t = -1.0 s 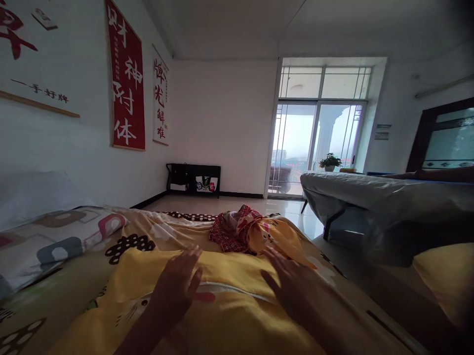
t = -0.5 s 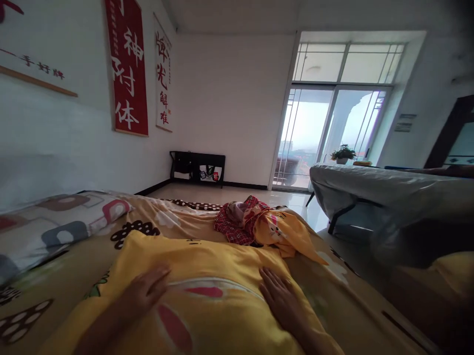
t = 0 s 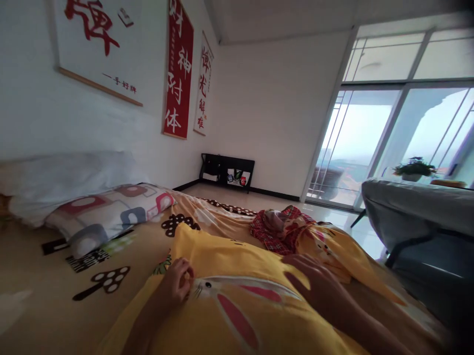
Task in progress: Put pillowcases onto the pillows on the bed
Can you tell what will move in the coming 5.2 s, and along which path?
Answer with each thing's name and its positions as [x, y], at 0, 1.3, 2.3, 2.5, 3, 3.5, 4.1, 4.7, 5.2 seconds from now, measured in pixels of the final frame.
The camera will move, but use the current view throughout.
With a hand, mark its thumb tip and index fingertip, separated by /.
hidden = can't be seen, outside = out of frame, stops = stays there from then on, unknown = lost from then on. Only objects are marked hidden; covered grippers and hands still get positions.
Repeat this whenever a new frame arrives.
pillow in yellow rabbit-print pillowcase: [230, 301] [227, 300] [265, 332] [278, 335] [269, 320] [264, 315] [259, 315] [247, 310] [250, 312]
left hand: [187, 280]/[192, 280] [183, 283]/[184, 282] [179, 273]/[177, 276] [178, 271]/[175, 275] [179, 272]/[177, 282] [176, 277]/[180, 281] [182, 274]/[183, 282] [176, 272]/[173, 282] [175, 266]/[173, 272]
right hand: [295, 277]/[289, 268] [195, 284]/[193, 284] [203, 278]/[201, 275] [201, 294]/[197, 283] [196, 273]/[195, 272] [189, 278]/[188, 286] [191, 274]/[188, 278] [239, 281]/[235, 284] unknown

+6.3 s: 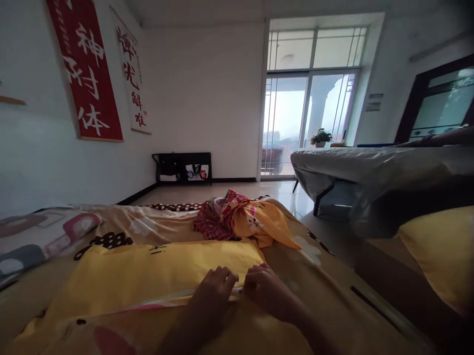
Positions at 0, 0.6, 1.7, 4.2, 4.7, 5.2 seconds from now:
pillow in yellow rabbit-print pillowcase: [163, 308] [160, 320] [159, 333] hidden hidden [179, 329]
left hand: [229, 301]/[238, 291] [246, 309]/[250, 311] [244, 314]/[249, 313] unknown
right hand: [249, 288]/[248, 299] [254, 295]/[256, 300] [257, 300]/[258, 304] unknown

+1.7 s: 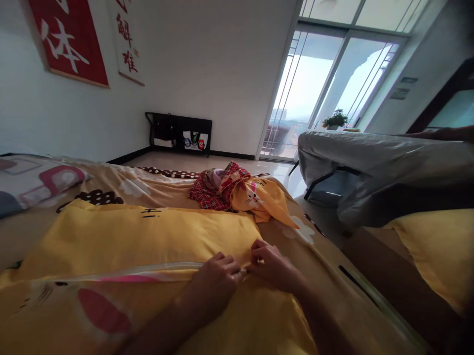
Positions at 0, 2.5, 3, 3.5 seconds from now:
pillow in yellow rabbit-print pillowcase: [152, 284] hidden hidden [173, 290]

